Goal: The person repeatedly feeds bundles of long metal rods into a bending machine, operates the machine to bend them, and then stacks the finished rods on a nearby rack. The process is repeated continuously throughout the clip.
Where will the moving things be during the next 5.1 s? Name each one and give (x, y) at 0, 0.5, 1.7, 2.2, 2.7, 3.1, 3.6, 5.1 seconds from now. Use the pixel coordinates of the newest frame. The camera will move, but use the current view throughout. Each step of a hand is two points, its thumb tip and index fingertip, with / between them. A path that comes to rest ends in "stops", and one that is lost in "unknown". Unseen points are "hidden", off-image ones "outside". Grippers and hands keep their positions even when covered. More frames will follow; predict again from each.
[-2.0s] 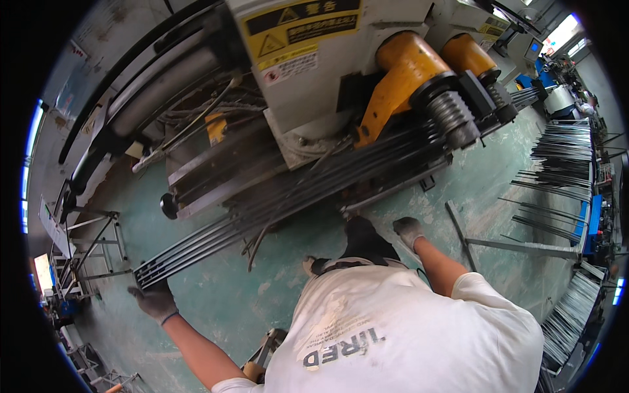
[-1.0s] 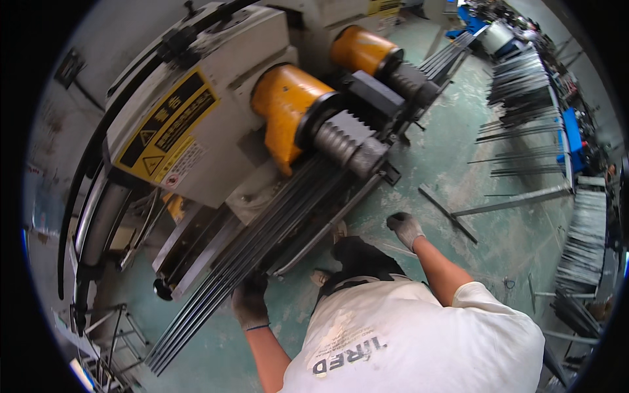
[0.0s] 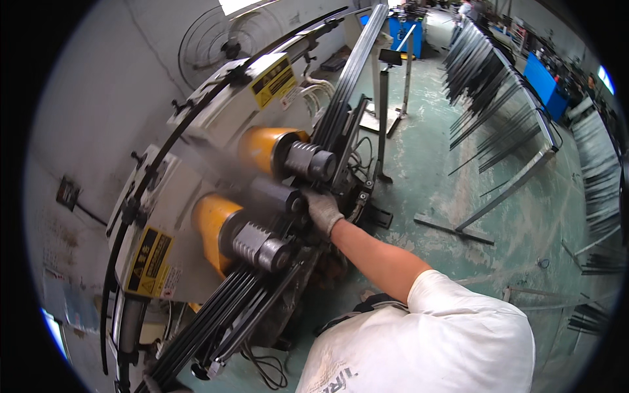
bundle of dark metal rods: (293, 222) (300, 223) (304, 213) (299, 214) (302, 214) (296, 221) (298, 222) outside
left hand: (143, 379)/(145, 363) (81, 282)/(81, 270) (124, 169)/(116, 155) (127, 164)/(116, 156) (105, 165)/(108, 165) (116, 200)/(122, 199) (123, 208)/(122, 204) unknown
right hand: (298, 192)/(298, 187) (290, 183)/(291, 173) (288, 185)/(286, 174) (288, 187)/(287, 179) (295, 190)/(291, 187) (298, 201)/(291, 197) (309, 201)/(295, 192) outside

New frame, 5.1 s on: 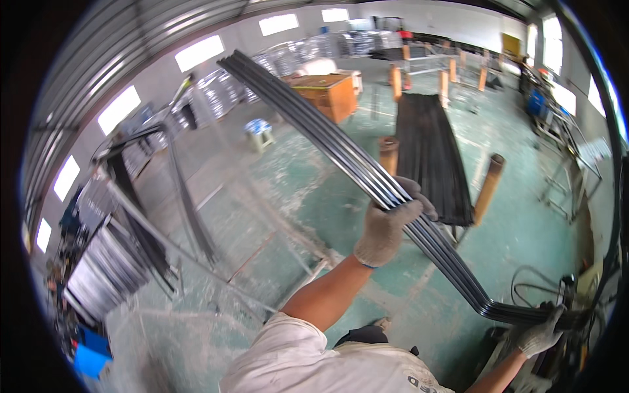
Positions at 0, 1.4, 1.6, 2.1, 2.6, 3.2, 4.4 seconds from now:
bundle of dark metal rods: hidden hidden hidden hidden (436, 164) (434, 166) (430, 203)
left hand: (416, 208)/(415, 188) (266, 236)/(264, 240) (305, 173)/(307, 180) (396, 141)/(393, 139) (396, 140)/(393, 139) (395, 139)/(394, 137) (435, 186)/(438, 192)
right hand: (561, 305)/(559, 302) (363, 216)/(371, 207) (417, 208)/(435, 205) (432, 211)/(444, 212) (437, 206)/(440, 210) (435, 213)/(437, 214) (406, 293)/(408, 304)

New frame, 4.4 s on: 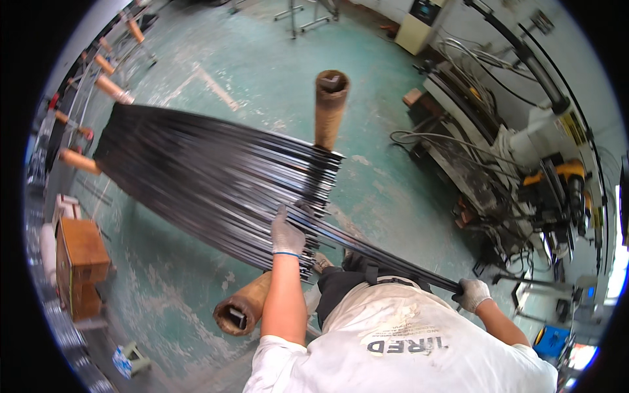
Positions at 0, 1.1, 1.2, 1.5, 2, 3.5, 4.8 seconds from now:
bundle of dark metal rods: (319, 228) (539, 187) (541, 187) (546, 184) (552, 187) (541, 185) (531, 190)
left hand: (282, 203)/(296, 202) (513, 73)/(511, 73) (510, 69)/(508, 70) (495, 77)/(496, 83) (515, 117)/(517, 123) (524, 119)/(526, 124) (458, 41)/(454, 47)
right hand: (449, 295)/(458, 292) (542, 239)/(540, 236) (544, 241)/(542, 237) (560, 230)/(558, 228) (567, 217)/(563, 214) (537, 234)/(533, 234) (499, 234)/(494, 236)

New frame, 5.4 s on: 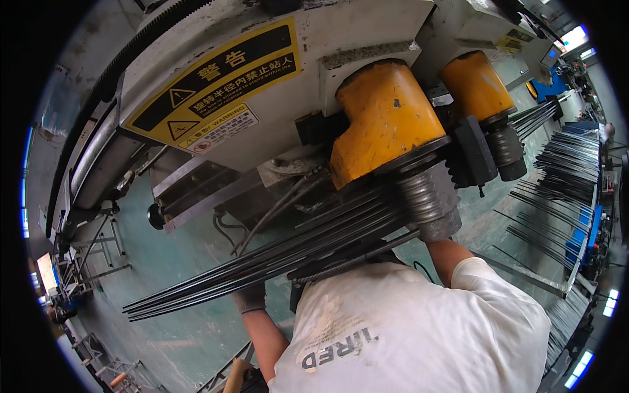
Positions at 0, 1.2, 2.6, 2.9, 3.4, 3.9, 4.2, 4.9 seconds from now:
bundle of dark metal rods: (369, 216) (374, 197) (479, 199) (480, 199) (483, 199) (480, 200) (472, 194) (465, 192)
left hand: (227, 270)/(236, 258) (189, 286)/(197, 260) unknown
right hand: (412, 215)/(415, 220) (474, 164)/(460, 157) (464, 135)/(462, 119) (464, 136)/(461, 120) (464, 136)/(463, 121) (461, 135)/(457, 122) (449, 134)/(445, 120) (436, 144)/(435, 130)

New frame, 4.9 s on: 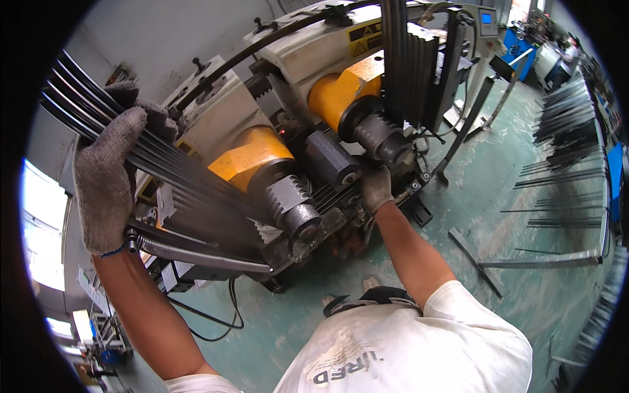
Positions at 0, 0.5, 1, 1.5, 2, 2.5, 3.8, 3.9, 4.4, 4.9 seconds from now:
bundle of dark metal rods: (336, 195) (337, 193) (369, 203) (321, 373) outside hidden hidden hidden hidden hidden
left hand: (138, 115)/(151, 110) (141, 130)/(156, 112) (153, 123)/(149, 133) outside unknown
right hand: (359, 168)/(352, 158) (366, 172)/(355, 156) (375, 161)/(369, 159) (325, 266)/(321, 256) outside unknown

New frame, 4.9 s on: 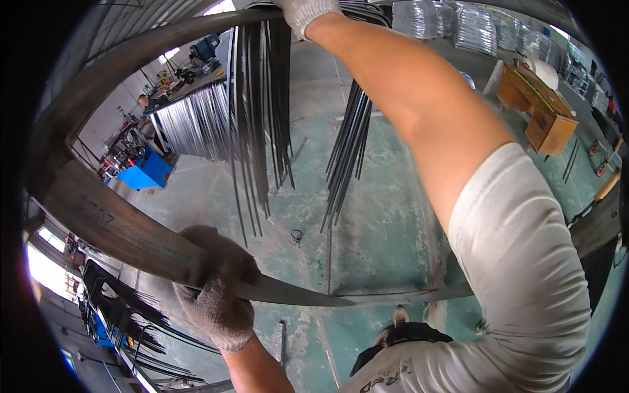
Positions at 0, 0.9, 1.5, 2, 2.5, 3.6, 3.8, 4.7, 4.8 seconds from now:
bundle of dark metal rods: hidden hidden hidden (565, 337) (571, 338) outside hidden hidden hidden
left hand: (233, 258)/(216, 236) (295, 273)/(293, 273) (540, 346)/(542, 340) (547, 370)/(549, 367) (543, 369)/(544, 368) unknown
right hand: outside (494, 374)/(503, 373) (528, 361)/(532, 372) (528, 369)/(526, 372) (539, 371)/(532, 377) outside outside unknown

